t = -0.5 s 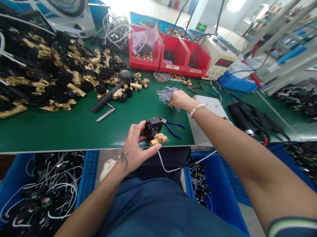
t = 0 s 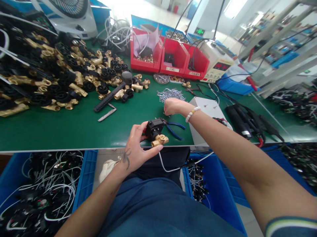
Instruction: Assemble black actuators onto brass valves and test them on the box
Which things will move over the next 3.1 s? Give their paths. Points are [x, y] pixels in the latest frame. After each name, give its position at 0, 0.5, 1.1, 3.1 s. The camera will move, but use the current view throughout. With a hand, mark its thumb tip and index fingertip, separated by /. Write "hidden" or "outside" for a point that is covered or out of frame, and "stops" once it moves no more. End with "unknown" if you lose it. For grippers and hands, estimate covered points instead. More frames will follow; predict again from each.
black actuator with brass valve: [157, 132] [155, 135] [159, 141] [156, 133]
blue-handled pliers: [173, 128] [173, 128] hidden [197, 122]
small metal retaining clip: hidden [160, 125] [159, 137] [157, 132]
left hand: [161, 145]/[151, 123] [159, 148]/[149, 122] [164, 154]/[156, 125] [161, 145]/[154, 121]
right hand: [169, 115]/[166, 116] [165, 119]/[160, 119] [167, 132]/[161, 138] [189, 120]/[182, 113]

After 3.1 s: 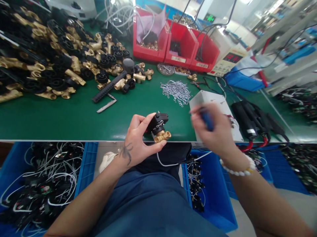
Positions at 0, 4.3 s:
blue-handled pliers: [205, 117] [243, 105]

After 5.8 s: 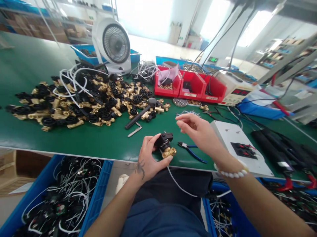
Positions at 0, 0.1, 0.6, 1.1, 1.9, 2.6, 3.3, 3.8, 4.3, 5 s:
black actuator with brass valve: [165, 145] [159, 146] [145, 150] [145, 148] [177, 151] stops
dark rubber mallet: [143, 112] [143, 112] [146, 110] [160, 98] [206, 147] [209, 139] [211, 137] [221, 135] [179, 128] [203, 148]
left hand: [169, 156]/[162, 135] [163, 157]/[154, 136] [146, 162]/[138, 141] [147, 159]/[139, 138] [180, 162]/[175, 139] [180, 163]/[175, 139] [180, 163]/[175, 139] [180, 163]/[176, 140] [181, 165]/[176, 151] [180, 163]/[175, 152]
right hand: [176, 123]/[174, 122] [162, 120]/[159, 120] [127, 121]/[130, 124] [160, 108]/[161, 100] [220, 162]/[238, 175] [220, 159]/[233, 173] [222, 157]/[236, 172] [212, 157]/[225, 166] [182, 148]/[184, 150] [212, 164]/[227, 174]

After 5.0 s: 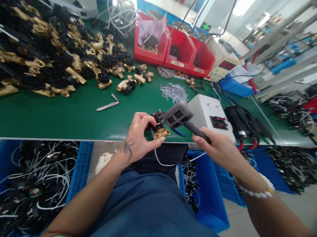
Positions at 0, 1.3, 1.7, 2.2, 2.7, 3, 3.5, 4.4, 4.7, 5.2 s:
dark rubber mallet: [186, 121] [267, 82] [282, 92] [182, 121] [265, 87] [199, 112] [233, 100] [204, 109] [166, 108] [168, 109]
left hand: [161, 137]/[156, 126] [160, 137]/[158, 113] [160, 138]/[160, 113] [160, 138]/[159, 114] [160, 138]/[159, 113] [160, 138]/[159, 113] [160, 137]/[160, 113] [160, 137]/[160, 112] [162, 137]/[162, 114] [162, 138]/[161, 120]
right hand: [193, 136]/[205, 144] [240, 112]/[226, 129] [249, 112]/[230, 128] [189, 134]/[206, 142] [217, 114]/[220, 130] [194, 125]/[206, 135] [199, 121]/[208, 134] [186, 123]/[195, 133] [166, 124]/[166, 122] [163, 123]/[168, 127]

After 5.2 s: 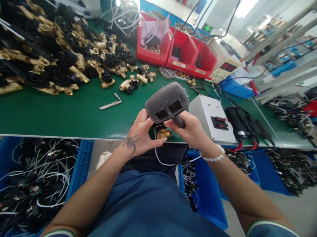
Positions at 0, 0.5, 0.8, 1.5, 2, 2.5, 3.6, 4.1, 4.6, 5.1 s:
black actuator with brass valve: [161, 130] [161, 123] [163, 124] [163, 123] [159, 123] [162, 122] [164, 122] [161, 122] [164, 122] [160, 121]
dark rubber mallet: [170, 109] [233, 103] [261, 99] [249, 96] [179, 123] [228, 102] [242, 105] [180, 123] [223, 107] [178, 122]
left hand: [163, 138]/[163, 120] [162, 134]/[157, 124] [163, 135]/[158, 125] [162, 136]/[157, 127] [162, 135]/[157, 127] [162, 134]/[156, 126] [166, 134]/[163, 111] stops
right hand: [165, 123]/[169, 127] [206, 124]/[201, 131] [238, 117]/[217, 137] [223, 115]/[213, 140] [196, 127]/[203, 145] [210, 117]/[206, 139] [226, 114]/[211, 140] [193, 129]/[203, 144] [210, 119]/[208, 141] [197, 124]/[201, 143]

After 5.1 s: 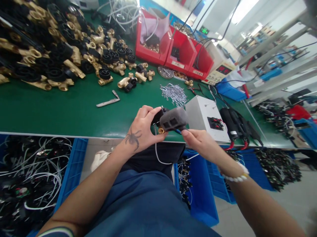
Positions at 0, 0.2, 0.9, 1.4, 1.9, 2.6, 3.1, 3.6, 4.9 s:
black actuator with brass valve: [158, 121] [163, 122] [161, 122] [165, 123] [165, 122] [165, 122] [165, 123] [161, 122] [162, 122]
dark rubber mallet: [177, 122] [198, 114] [183, 119] [172, 105] [173, 106] [194, 121] [221, 109] [179, 124] [181, 120]
left hand: [164, 132]/[163, 110] [164, 133]/[163, 109] [164, 133]/[162, 111] [163, 129]/[159, 125] [160, 125]/[158, 125] [166, 133]/[159, 125] [166, 134]/[159, 127] [166, 134]/[158, 127] [164, 134]/[156, 127]
right hand: [196, 124]/[199, 143] [197, 123]/[199, 142] [183, 126]/[184, 137] [164, 121]/[164, 110] [163, 119]/[164, 111] [195, 130]/[202, 142] [207, 122]/[204, 139] [187, 130]/[198, 143] [194, 123]/[197, 141]

